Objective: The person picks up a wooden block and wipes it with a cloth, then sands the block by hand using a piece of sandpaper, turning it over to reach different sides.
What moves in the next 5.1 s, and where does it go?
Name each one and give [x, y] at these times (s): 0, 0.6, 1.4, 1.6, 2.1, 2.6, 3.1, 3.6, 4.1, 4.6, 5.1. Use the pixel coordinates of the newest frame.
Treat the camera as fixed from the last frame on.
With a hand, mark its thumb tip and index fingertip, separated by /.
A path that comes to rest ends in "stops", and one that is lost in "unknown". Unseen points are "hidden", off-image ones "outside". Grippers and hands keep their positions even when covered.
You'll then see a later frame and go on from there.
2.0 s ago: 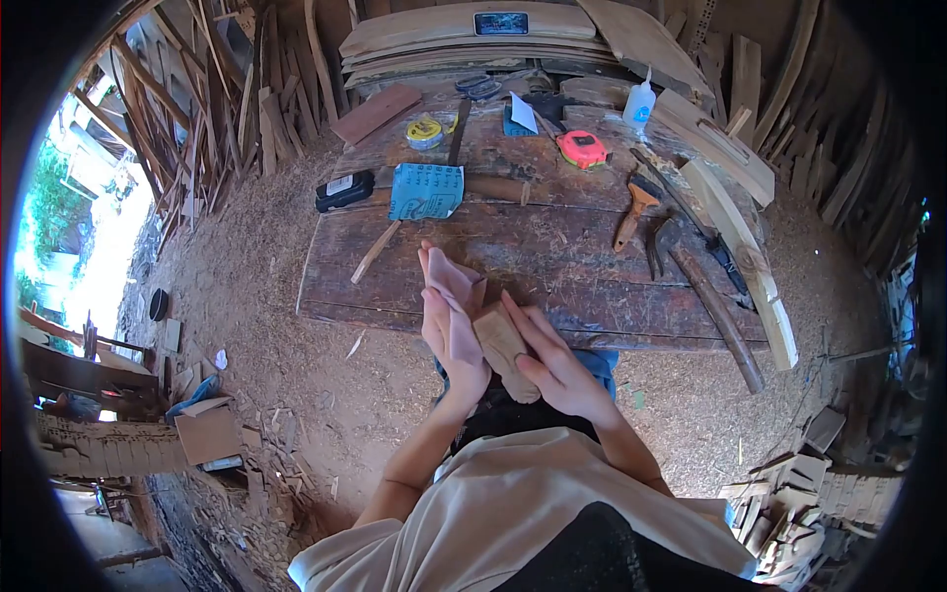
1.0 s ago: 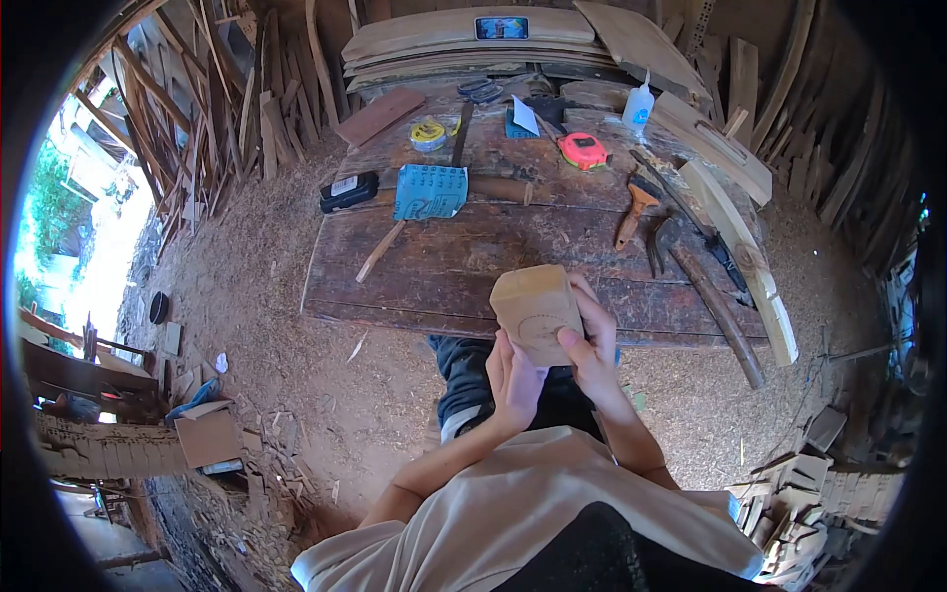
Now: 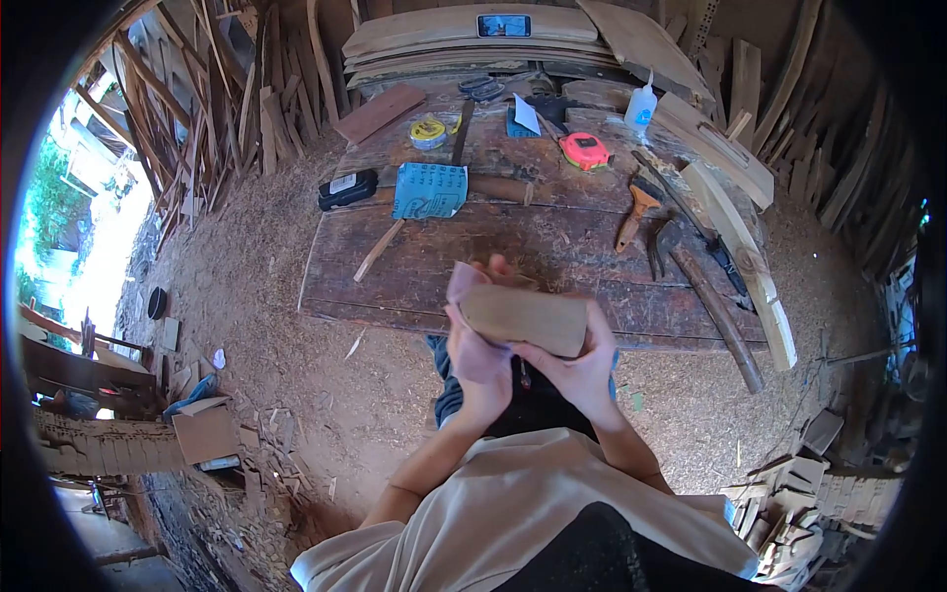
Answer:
wooden block with circular marking: [524, 318] [514, 313] [545, 305] [526, 323] [505, 326] [508, 297] [522, 289] [604, 257] [666, 239] [658, 246] [656, 247]
pale pink cloth: [472, 326] [483, 340] [496, 328] [468, 302] [451, 302] [494, 335] [510, 339] [554, 268] [622, 240] [611, 251] [608, 250]
left hand: [447, 308]/[477, 262] [452, 305]/[475, 268] [476, 292]/[496, 266] [455, 296]/[478, 268] [410, 289]/[454, 275] [465, 296]/[486, 265] [483, 298]/[510, 279] [493, 233]/[479, 209] [504, 570]/[642, 517] [518, 566]/[620, 541] [484, 542]/[594, 539]
right hand: [511, 355]/[549, 308] [506, 343]/[535, 304] [515, 334]/[540, 290] [502, 341]/[531, 294] [507, 359]/[519, 311] [512, 333]/[534, 289] [525, 322]/[544, 282] [616, 273]/[606, 243] [678, 255]/[669, 226] [670, 262]/[659, 236] [666, 262]/[658, 235]

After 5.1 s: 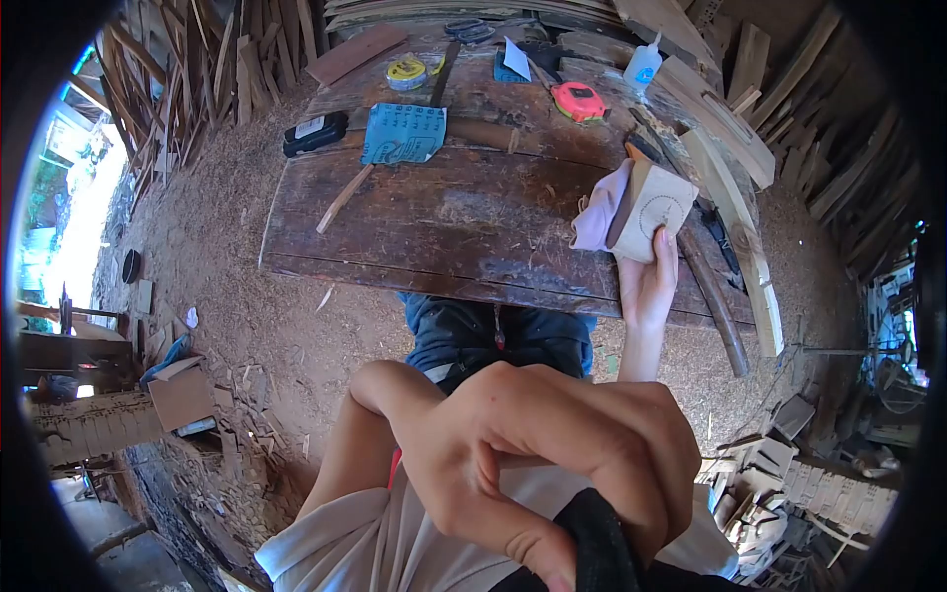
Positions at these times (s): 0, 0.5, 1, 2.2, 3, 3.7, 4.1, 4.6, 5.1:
pale pink cloth: [599, 209] [599, 209] [597, 210] hidden [596, 211] [596, 210] [596, 210] [580, 217] [464, 128]
left hand: outside/[583, 584] [484, 565]/[669, 567] outside/[637, 591] [395, 547]/[648, 573] [546, 578]/[627, 541] [601, 557]/[625, 518] [600, 563]/[618, 523] [586, 259]/[575, 175] [429, 127]/[442, 99]

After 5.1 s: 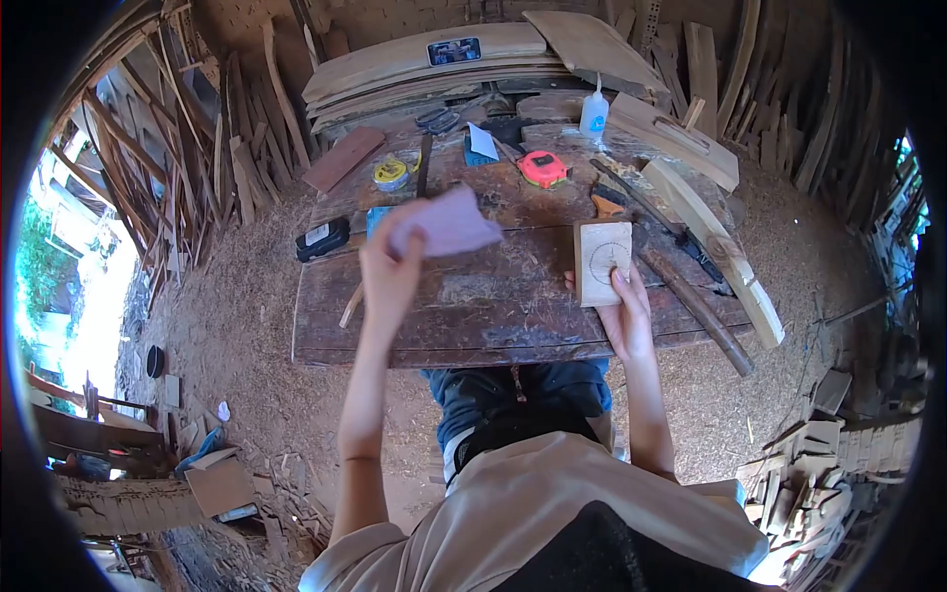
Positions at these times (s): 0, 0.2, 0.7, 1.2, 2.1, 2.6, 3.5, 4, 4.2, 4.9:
wooden block with circular marking: [602, 263] [602, 263] [601, 265] [598, 264] [591, 265] [548, 274] [494, 256] [494, 256] [494, 256] [536, 283]
pale pink cloth: [444, 225] [398, 187] [413, 184] [407, 193] [394, 185] [399, 178] [406, 160] [472, 158] [477, 177] [482, 178]
blue sandpaper sheet: [377, 221] [377, 221] [377, 221] [377, 221] [377, 221] [377, 221] [377, 221] [377, 221] [377, 221] [415, 211]
left hand: [416, 230]/[421, 203] [378, 188]/[379, 171] [400, 181]/[398, 167] [397, 187]/[394, 172] [382, 180]/[369, 163] [377, 181]/[365, 163] [392, 182]/[381, 156] [394, 190]/[383, 169] [407, 204]/[392, 187] [407, 203]/[400, 190]
right hand: [618, 269]/[600, 248] [617, 270]/[600, 248] [613, 273]/[597, 250] [611, 277]/[595, 250] [605, 279]/[593, 258] [555, 296]/[565, 266] [457, 204]/[456, 127] [471, 174]/[467, 138] [487, 226]/[481, 176] [557, 272]/[554, 266]

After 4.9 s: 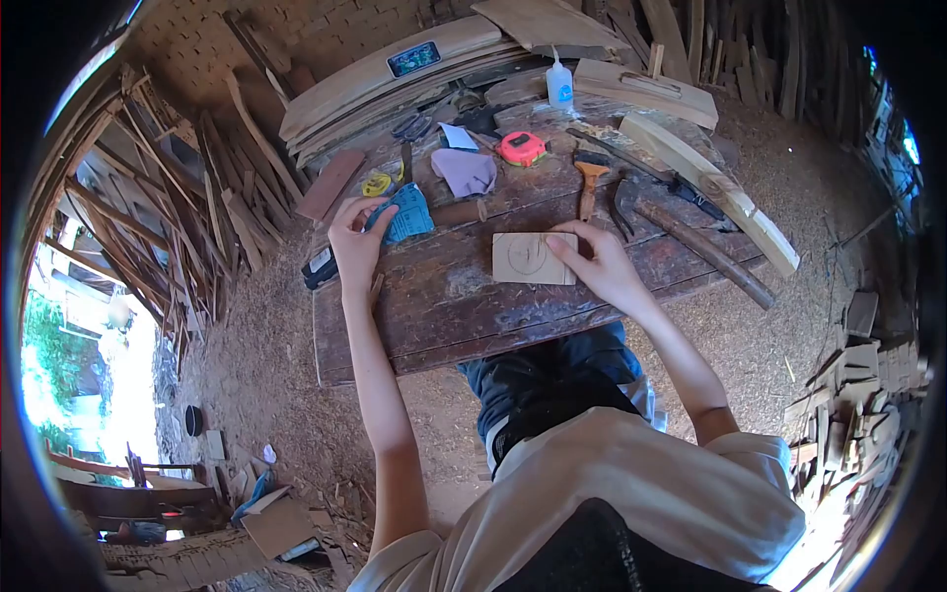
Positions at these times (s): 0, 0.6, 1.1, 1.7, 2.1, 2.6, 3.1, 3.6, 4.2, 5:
wooden block with circular marking: [534, 258] [554, 268] [553, 272] [548, 271] [526, 266] [516, 266] [505, 267] [508, 268] [536, 268] [540, 271]
blue sandpaper sheet: [401, 215] [500, 273] [519, 257] [515, 265] [554, 265] [555, 261] [548, 254] [550, 258] [505, 243] [516, 253]
left hand: [395, 210]/[386, 200] [475, 249]/[465, 224] [546, 297]/[525, 238] [515, 293]/[523, 255] [560, 299]/[563, 258] [565, 290]/[564, 254] [560, 278]/[555, 244] [556, 291]/[557, 255] [520, 270]/[512, 235] [525, 278]/[523, 245]
right hand: [552, 242]/[549, 238] [549, 298]/[554, 233] [550, 304]/[562, 230] [550, 306]/[571, 219] [560, 301]/[581, 212] [557, 296]/[579, 205] [552, 298]/[586, 198] stops

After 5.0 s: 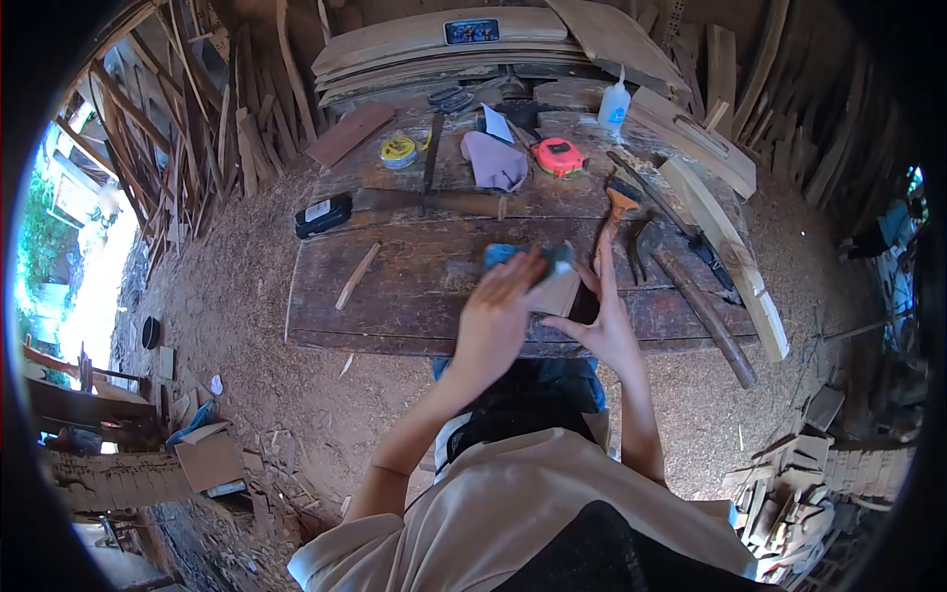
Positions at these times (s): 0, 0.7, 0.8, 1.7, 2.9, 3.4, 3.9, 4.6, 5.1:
wooden block with circular marking: [547, 292] [548, 290] [512, 273] [517, 271] [533, 266] [541, 279] stops
blue sandpaper sheet: [528, 266] [530, 275] [548, 287] [557, 289] [535, 278] [516, 263] [529, 268] [514, 248] [501, 243]
left hand: [531, 295]/[539, 261] [535, 311]/[541, 270] [550, 320]/[560, 285] [553, 324]/[563, 286] [527, 311]/[542, 281] [518, 297]/[529, 266] [527, 299]/[541, 264] [521, 283]/[525, 245] [515, 271]/[512, 238]

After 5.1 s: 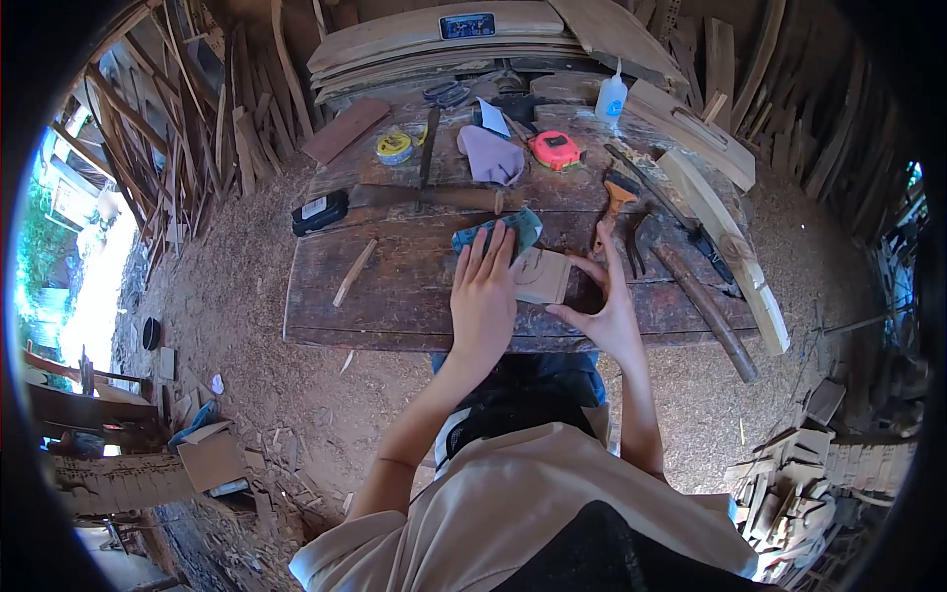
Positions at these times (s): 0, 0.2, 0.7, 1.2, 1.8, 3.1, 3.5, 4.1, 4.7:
wooden block with circular marking: [534, 274] [506, 267] [542, 279] [532, 275] [533, 275] [537, 277] [506, 267] [539, 282] [532, 273]
blue sandpaper sheet: [497, 237] [544, 260] [516, 246] [489, 241] [494, 243] [509, 246] [561, 263] [515, 260] [499, 283]
left hand: [512, 265]/[509, 232] [547, 293]/[550, 254] [528, 277]/[524, 241] [501, 272]/[498, 237] [505, 279]/[510, 243] [512, 279]/[522, 247] [560, 292]/[570, 261] [518, 297]/[526, 258] [504, 315]/[510, 279]

